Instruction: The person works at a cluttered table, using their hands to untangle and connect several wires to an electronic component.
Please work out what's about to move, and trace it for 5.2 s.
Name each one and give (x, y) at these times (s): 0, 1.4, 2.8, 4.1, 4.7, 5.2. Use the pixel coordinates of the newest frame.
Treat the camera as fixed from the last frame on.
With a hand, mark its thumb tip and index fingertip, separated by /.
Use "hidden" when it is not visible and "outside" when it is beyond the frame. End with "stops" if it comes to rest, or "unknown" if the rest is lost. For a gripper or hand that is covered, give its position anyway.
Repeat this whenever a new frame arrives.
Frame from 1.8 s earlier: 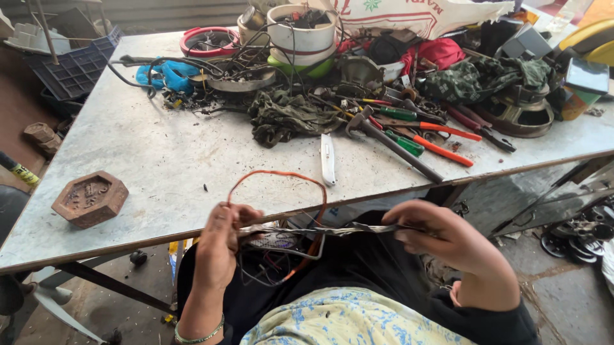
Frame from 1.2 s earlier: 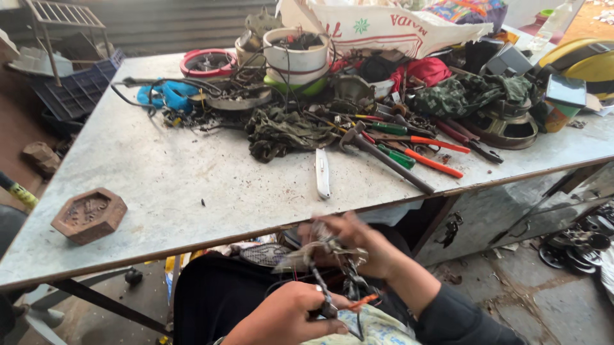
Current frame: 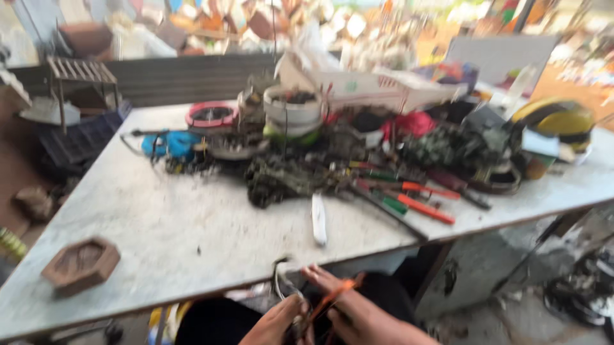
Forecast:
taped bundle of orange and black wires: (315, 302) (289, 262) (288, 276) (315, 307) (311, 294) (276, 257)
left hand: (294, 296)/(311, 312) (70, 325)/(71, 310) (242, 273)/(251, 276) (305, 296)/(306, 298) (296, 291)/(294, 288) (257, 234)/(255, 228)
right hand: (333, 315)/(308, 277) (504, 197)/(500, 191) (350, 295)/(343, 282) (368, 280)/(355, 263) (317, 329)/(305, 265) (315, 307)/(296, 281)

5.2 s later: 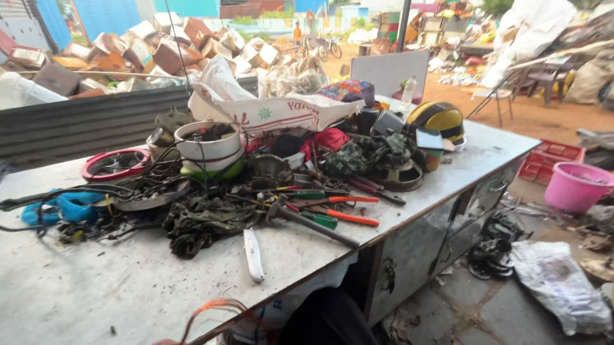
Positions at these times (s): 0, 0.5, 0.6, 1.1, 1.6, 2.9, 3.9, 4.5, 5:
taped bundle of orange and black wires: (216, 316) outside outside (322, 325) outside outside (323, 341) (238, 339) outside
left hand: (191, 294)/(188, 289) outside outside outside outside outside outside (224, 339)/(230, 331) outside
right hand: outside/(240, 339) outside outside (464, 267)/(400, 223) (293, 307)/(282, 274) outside (411, 250)/(386, 217) outside outside/(253, 299)

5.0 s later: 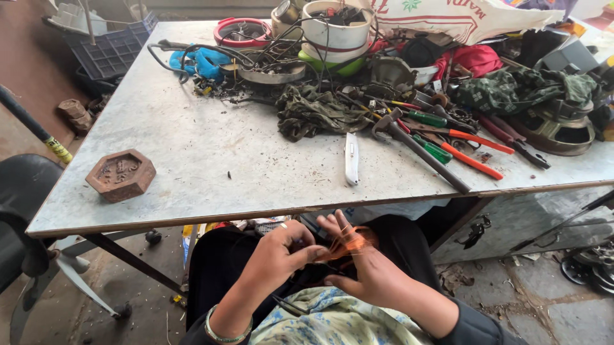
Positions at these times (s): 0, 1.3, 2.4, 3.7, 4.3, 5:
taped bundle of orange and black wires: (331, 249) (348, 233) (327, 226) (295, 200) (341, 247) (320, 214)
left hand: (326, 251)/(314, 250) (305, 229)/(307, 219) (306, 230)/(302, 225) (250, 189)/(248, 183) (308, 253)/(296, 241) (305, 223)/(315, 233)
right hand: (330, 283)/(339, 209) (505, 240)/(470, 182) (394, 234)/(383, 226) (398, 226)/(384, 215) (404, 208)/(395, 197) (317, 252)/(326, 219)

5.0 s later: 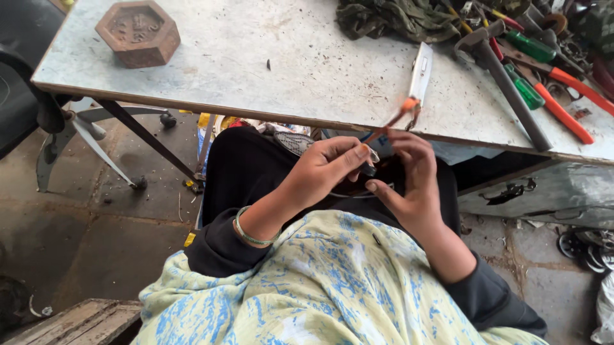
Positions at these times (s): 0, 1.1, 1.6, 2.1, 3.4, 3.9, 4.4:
taped bundle of orange and black wires: (382, 144) (360, 149) (452, 227) (428, 140) (403, 152) (338, 121) (361, 77)
left hand: (361, 151)/(368, 166) (326, 116)/(334, 116) (402, 217)/(412, 210) (365, 142)/(364, 109) (350, 145)/(353, 94) (327, 19)/outside unknown
right hand: (365, 187)/(388, 151) (485, 250)/(472, 223) unknown

